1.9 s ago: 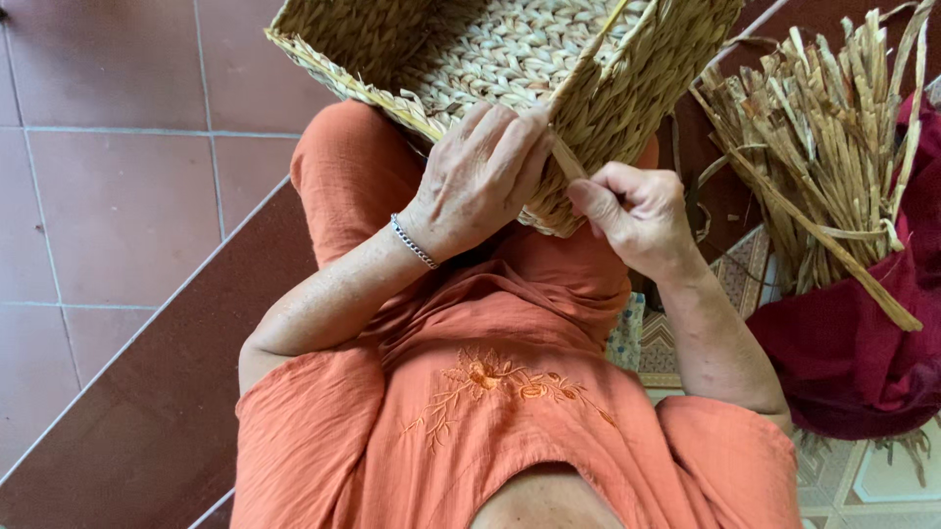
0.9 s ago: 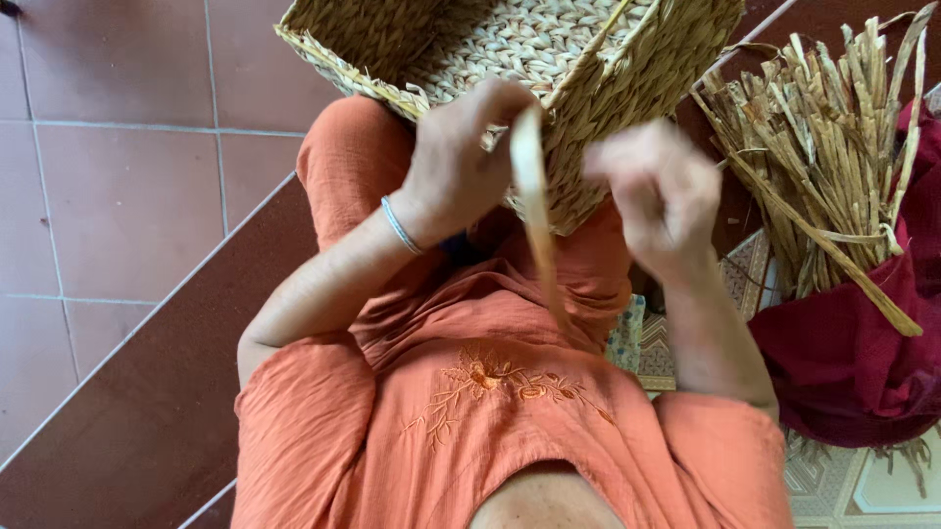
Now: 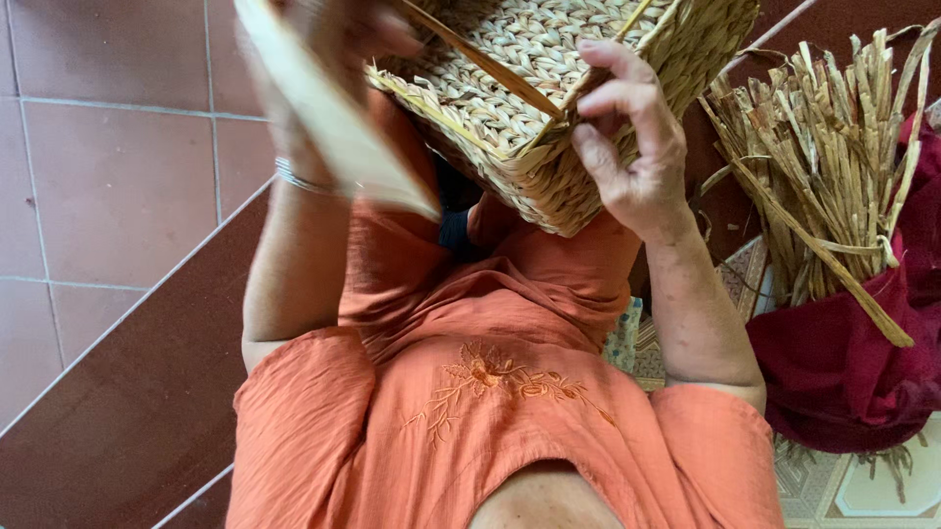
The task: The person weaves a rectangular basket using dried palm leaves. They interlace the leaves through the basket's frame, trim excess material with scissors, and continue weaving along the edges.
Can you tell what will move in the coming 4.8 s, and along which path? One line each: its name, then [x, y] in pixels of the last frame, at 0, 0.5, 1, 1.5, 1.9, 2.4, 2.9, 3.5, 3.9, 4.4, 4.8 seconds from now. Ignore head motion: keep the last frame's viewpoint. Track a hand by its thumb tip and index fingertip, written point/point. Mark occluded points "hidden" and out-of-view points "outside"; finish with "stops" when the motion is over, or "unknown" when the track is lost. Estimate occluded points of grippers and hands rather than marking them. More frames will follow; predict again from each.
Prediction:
dried palm leaf strip: [375, 29] [425, 26] [470, 24] [495, 74] [505, 70] [502, 65] [552, 112] [594, 206] [569, 206] [528, 251] [549, 206]
right hand: [579, 121]/[584, 103] [526, 200]/[563, 139] [526, 195]/[559, 139] [527, 188]/[569, 132] [527, 193]/[568, 144] [565, 146]/[589, 138] [683, 239]/[682, 253] [623, 266]/[629, 234] [564, 219]/[578, 238] [572, 259]/[578, 267] [574, 127]/[583, 81]

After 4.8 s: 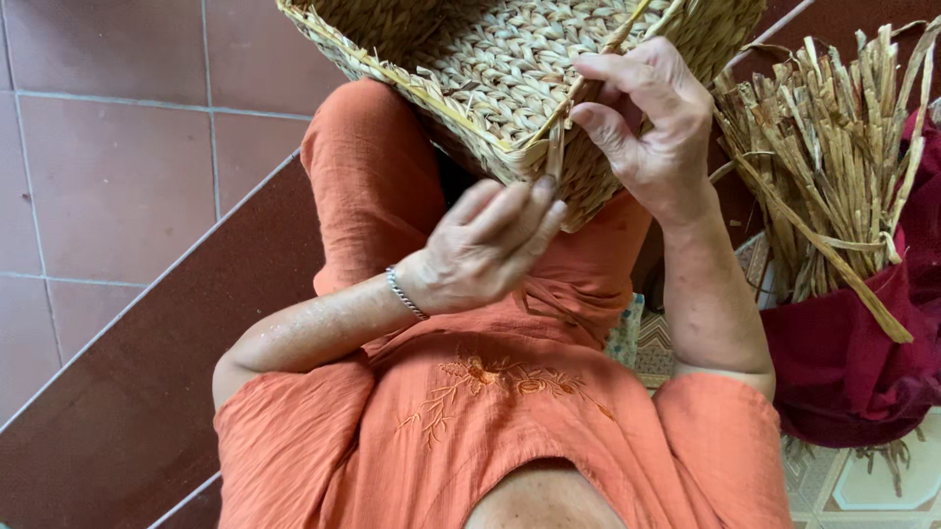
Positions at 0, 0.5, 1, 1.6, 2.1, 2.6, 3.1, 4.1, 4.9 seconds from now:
rectangular woven basket: [526, 71] [526, 64] [526, 57] stops
dried palm leaf strip: [547, 198] [404, 93] [547, 216] [442, 2] [437, 9] [433, 14] [499, 66] [558, 21] [585, 153]
left hand: [529, 236]/[554, 197] [453, 57]/[459, 26] [520, 249]/[538, 223] outside unknown
right hand: [573, 118]/[583, 71] [556, 109]/[562, 82] [573, 130]/[576, 104] [552, 124]/[555, 107] [566, 130]/[568, 121] [573, 150]/[561, 137] [558, 158]/[570, 135] [574, 135]/[586, 123] [675, 291]/[675, 297]

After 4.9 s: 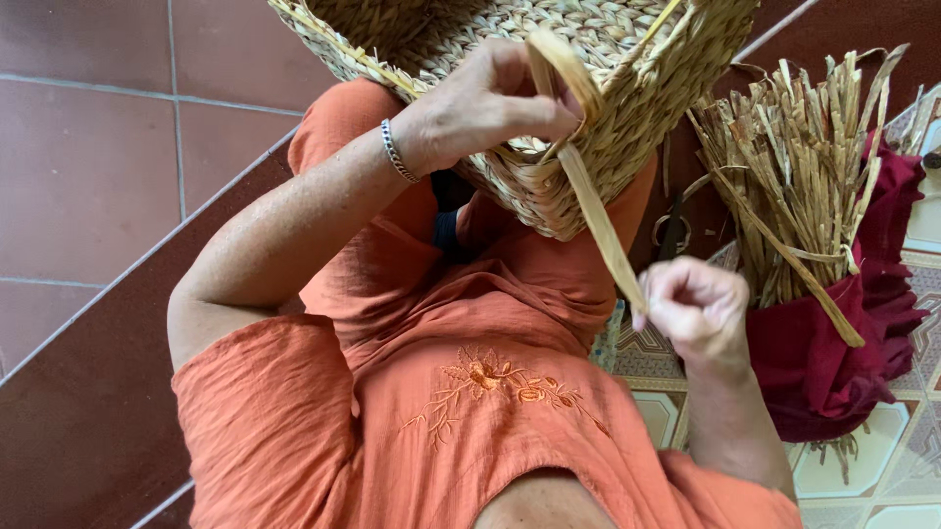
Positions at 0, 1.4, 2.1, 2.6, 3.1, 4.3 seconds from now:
dried palm leaf strip: [576, 169] [546, 225] [366, 106] [386, 67] [403, 34] [577, 35]
left hand: [567, 113]/[580, 103] [532, 148]/[540, 108] [339, 77]/[364, 85] unknown
right hand: [656, 300]/[656, 307] [543, 244]/[558, 254] [512, 195]/[549, 152] [516, 185]/[551, 167] [518, 181]/[560, 144] [557, 157]/[576, 141]

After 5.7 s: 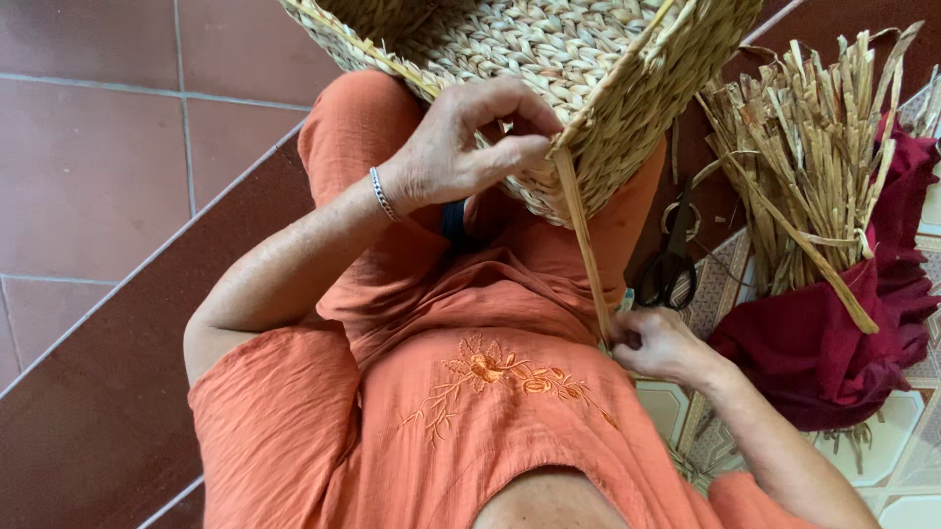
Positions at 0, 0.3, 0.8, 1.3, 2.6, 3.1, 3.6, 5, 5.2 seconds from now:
rectangular woven basket: [526, 65] [521, 61] [518, 67] [526, 49] [443, 14] [454, 22] [444, 31] stops
dried palm leaf strip: [585, 247] [573, 228] [556, 228] [477, 240] outside outside outside [667, 15] [631, 47]
left hand: [544, 143]/[556, 123] [562, 145]/[548, 126] [558, 143]/[549, 123] [521, 137]/[526, 104] outside unknown
right hand: [620, 344]/[621, 335] [595, 274]/[580, 238] [546, 241]/[567, 257] [543, 262]/[549, 232] [650, 8]/outside [644, 8]/outside [632, 53]/[635, 24] [632, 57]/[639, 58] [653, 80]/[654, 86]

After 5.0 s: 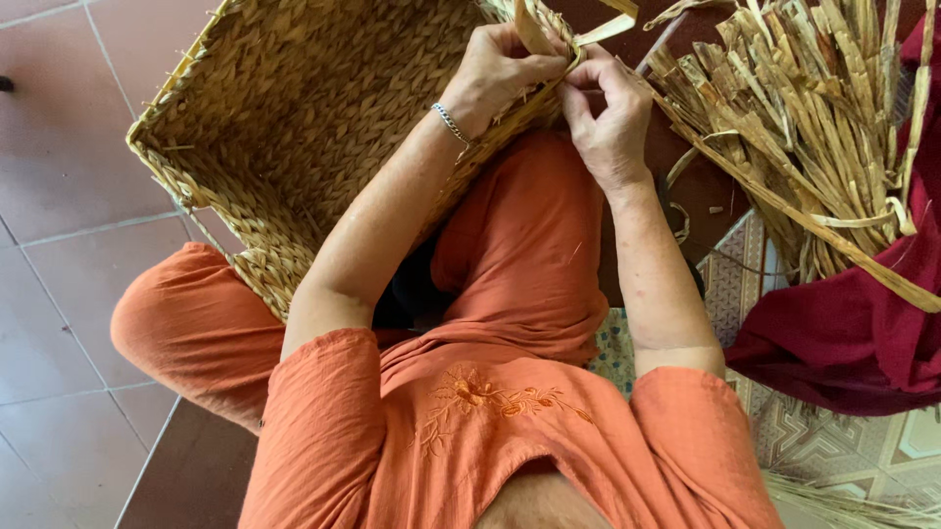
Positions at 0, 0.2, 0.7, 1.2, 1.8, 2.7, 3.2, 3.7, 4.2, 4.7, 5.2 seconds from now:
rectangular woven basket: [350, 125] [352, 123] [352, 122] [332, 114] [295, 118] [360, 152] [410, 186] [406, 177] [397, 165] [391, 179] [395, 184]
dried palm leaf strip: [588, 15] [559, 60] [622, 147] [538, 46] [610, 141] outside [549, 16] [538, 37] [527, 57] [543, 74] [623, 226]
left hand: [564, 53]/[564, 40] [561, 93]/[546, 58] [561, 77]/[552, 68] [493, 32]/[495, 13] [517, 151]/[496, 119] outside unknown
right hand: [561, 74]/[568, 75] [593, 91]/[594, 99] [678, 228]/[682, 217] [529, 57]/[558, 63] [645, 165]/[620, 167] [642, 172]/[656, 65] [603, 175]/[640, 110] [612, 174]/[669, 108] [601, 187]/[656, 172] [582, 202]/[627, 202] [674, 289]/[682, 298]

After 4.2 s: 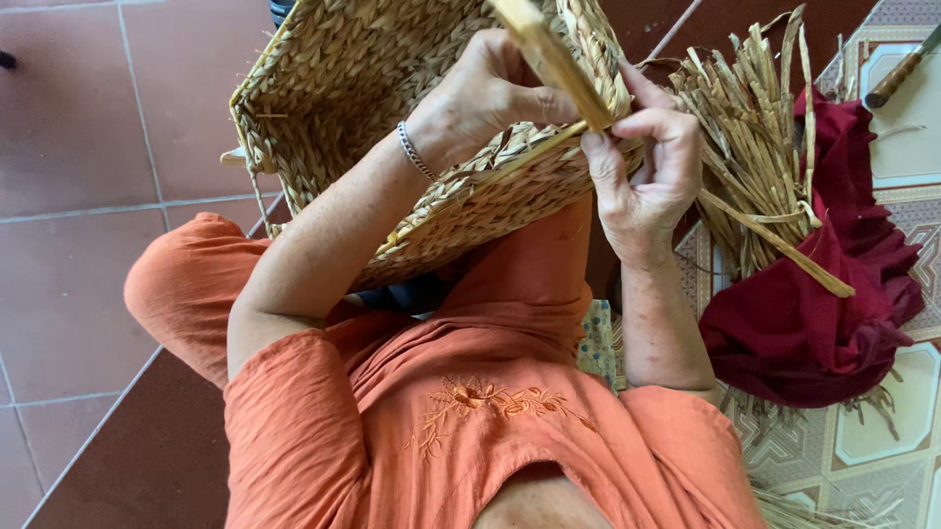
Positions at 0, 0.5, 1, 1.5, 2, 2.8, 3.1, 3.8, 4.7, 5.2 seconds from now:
dried palm leaf strip: [541, 44] [558, 44] [601, 187] [573, 189] [549, 231] hidden hidden [517, 29] [564, 119] [550, 175]
left hand: [572, 108]/[579, 81] [579, 108]/[585, 86] [574, 111]/[579, 100] [557, 149]/[572, 107] [560, 159]/[575, 111] unknown
right hand: [591, 137]/[629, 128] [580, 139]/[614, 134] [636, 260]/[644, 264] [581, 183]/[592, 180] [535, 244]/[561, 248] [568, 110]/[635, 24] [578, 111]/[636, 34] [577, 111]/[639, 80] [586, 199]/[602, 206] [552, 234]/[569, 195]

